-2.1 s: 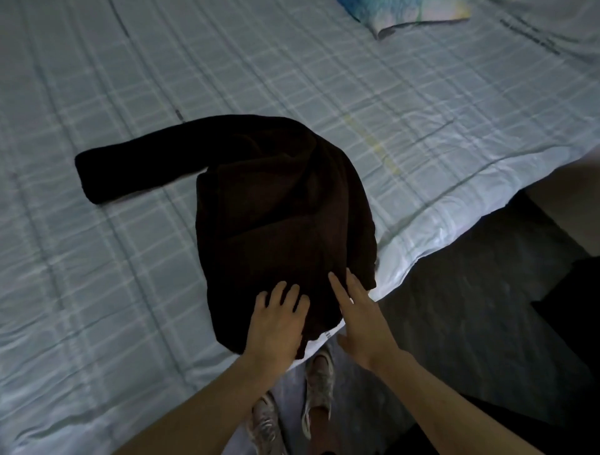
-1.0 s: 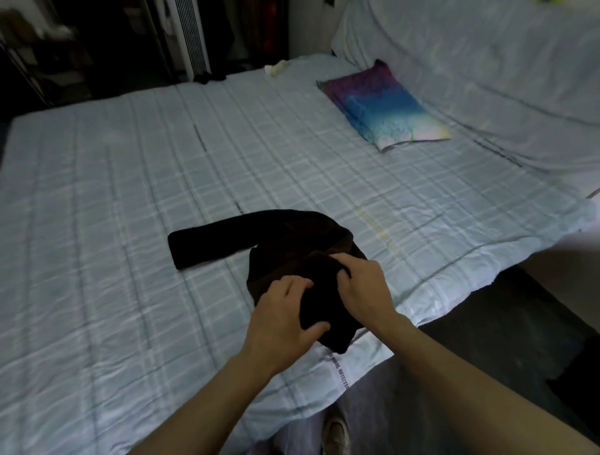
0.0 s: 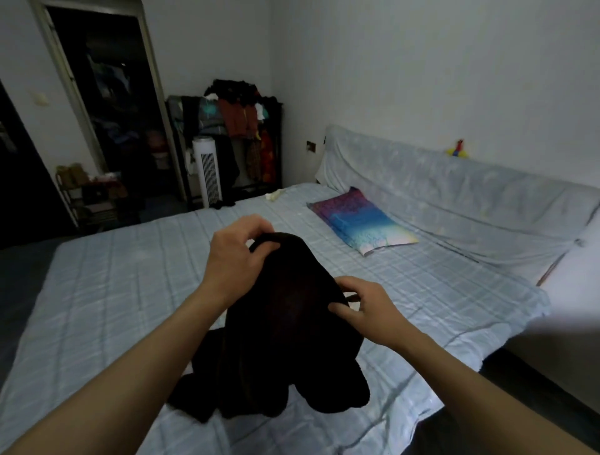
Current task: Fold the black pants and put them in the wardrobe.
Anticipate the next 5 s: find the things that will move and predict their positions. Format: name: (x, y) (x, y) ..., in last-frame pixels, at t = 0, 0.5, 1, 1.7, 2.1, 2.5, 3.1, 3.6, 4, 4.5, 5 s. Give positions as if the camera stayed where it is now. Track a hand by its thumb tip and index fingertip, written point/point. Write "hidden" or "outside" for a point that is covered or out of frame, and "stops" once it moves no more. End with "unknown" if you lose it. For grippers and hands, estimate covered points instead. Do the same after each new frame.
black pants: (286, 328) (272, 320) (305, 349) (300, 356) (260, 318) (242, 319) (240, 342) (242, 362) (242, 365) (233, 358) (215, 304)
left hand: (274, 243)/(273, 237) (233, 231)/(230, 225) (294, 281)/(281, 284) (239, 346)/(240, 334) (153, 251)/(169, 248) (120, 202)/(139, 200) (139, 240)/(162, 240) (131, 275)/(138, 292) (149, 310)/(160, 316) (123, 314)/(120, 311) (81, 204)/(80, 169)
right hand: (330, 305)/(322, 285) (333, 269)/(330, 275) (334, 237)/(317, 229) (358, 222)/(337, 213) (356, 220)/(333, 210) (323, 239)/(293, 226) (316, 262)/(302, 260) (322, 275)/(300, 276) (319, 320)/(301, 262) (313, 312)/(301, 265) (307, 204)/(306, 197)

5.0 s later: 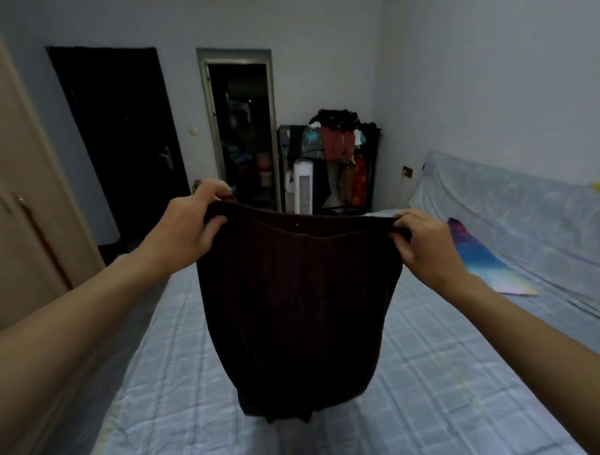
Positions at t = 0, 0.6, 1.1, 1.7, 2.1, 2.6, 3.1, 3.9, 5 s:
black pants: (300, 314) (339, 184) (331, 177) (286, 264) (287, 292) (285, 309) (285, 309) (281, 319) (316, 322)
left hand: (223, 220)/(227, 196) outside outside (236, 173)/(238, 167) (250, 217)/(251, 213) (264, 241)/(261, 236) (270, 295)/(266, 287) (252, 303)/(242, 295) (314, 315)/(310, 303)
right hand: (396, 237)/(395, 231) (455, 27)/(455, 18) (407, 30)/(414, 23) (336, 178)/(335, 175) (328, 218)/(325, 215) (312, 242)/(314, 234) (289, 299)/(292, 290) (295, 308)/(296, 297) (317, 311)/(319, 295)

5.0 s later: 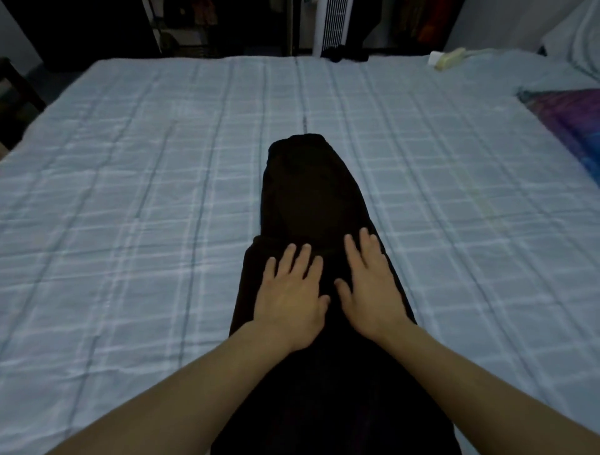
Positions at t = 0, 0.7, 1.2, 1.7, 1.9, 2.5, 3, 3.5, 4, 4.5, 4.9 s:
black pants: (330, 314) (316, 376) (330, 418) (348, 440) (347, 433) (334, 345) (334, 345) (330, 333) (344, 318) (329, 268) (331, 250)
left hand: (328, 292)/(319, 250) (296, 373)/(293, 320) outside outside unknown
right hand: (337, 277)/(352, 232) (318, 355)/(324, 309) outside outside outside outside (366, 372)/(378, 327) (372, 317)/(371, 319) (409, 284)/(407, 275) (331, 205)/(343, 179) (349, 163)/(353, 160)

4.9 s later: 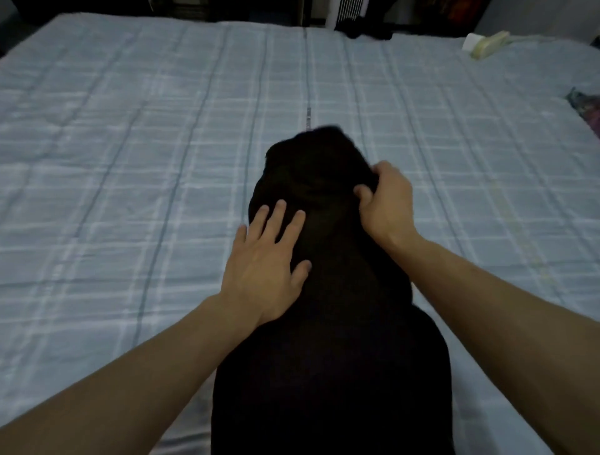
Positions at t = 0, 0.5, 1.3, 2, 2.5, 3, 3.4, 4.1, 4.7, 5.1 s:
black pants: (328, 310) (326, 301) (342, 341) hidden outside outside outside outside outside outside
left hand: (309, 257)/(298, 208) (286, 223)/(251, 171) (309, 265)/(298, 193) unknown
right hand: (362, 185)/(368, 180) (340, 219)/(346, 200) (386, 269)/(385, 207) unknown

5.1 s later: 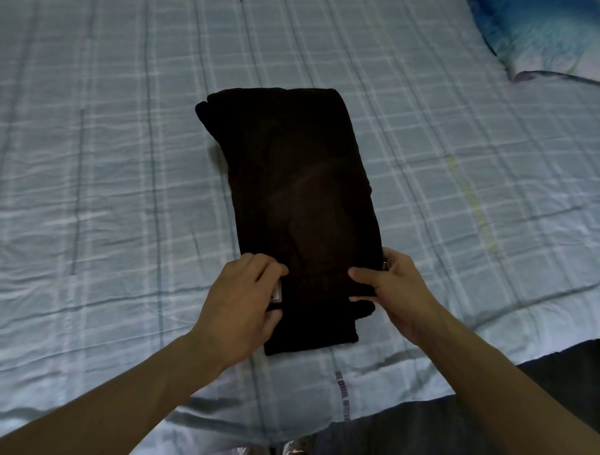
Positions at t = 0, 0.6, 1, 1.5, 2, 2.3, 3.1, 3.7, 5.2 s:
black pants: (298, 206) (293, 212) (293, 212) (293, 212) (293, 212) (295, 208) (289, 199) (282, 149) (268, 113)
left hand: (273, 321)/(283, 278) (282, 253)/(278, 232) (296, 253)/(287, 214) (297, 249)/(290, 210) (281, 357)/(299, 276) (279, 331)/(292, 288) (280, 297)/(283, 277) (248, 113)/(247, 104) (270, 90)/(253, 79)
right hand: (349, 274)/(352, 254) (345, 253)/(363, 208) (298, 248)/(304, 213) (303, 243)/(307, 210) (332, 354)/(325, 280) (331, 340)/(324, 275) (333, 296)/(310, 248) (312, 117)/(317, 76) (256, 98)/(259, 86)

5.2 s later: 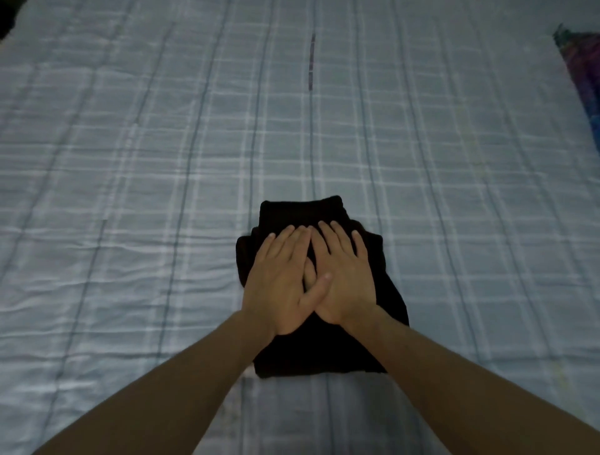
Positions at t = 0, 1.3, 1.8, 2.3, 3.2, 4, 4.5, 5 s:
black pants: (319, 291) (320, 273) (326, 258) (328, 250) hidden hidden hidden hidden
left hand: (328, 271)/(308, 230) (298, 333)/(291, 268) (296, 296)/(293, 252) (303, 302)/(290, 233) unknown
right hand: (306, 259)/(313, 230) (357, 326)/(358, 259) (365, 328)/(378, 262) (363, 295)/(376, 236) unknown

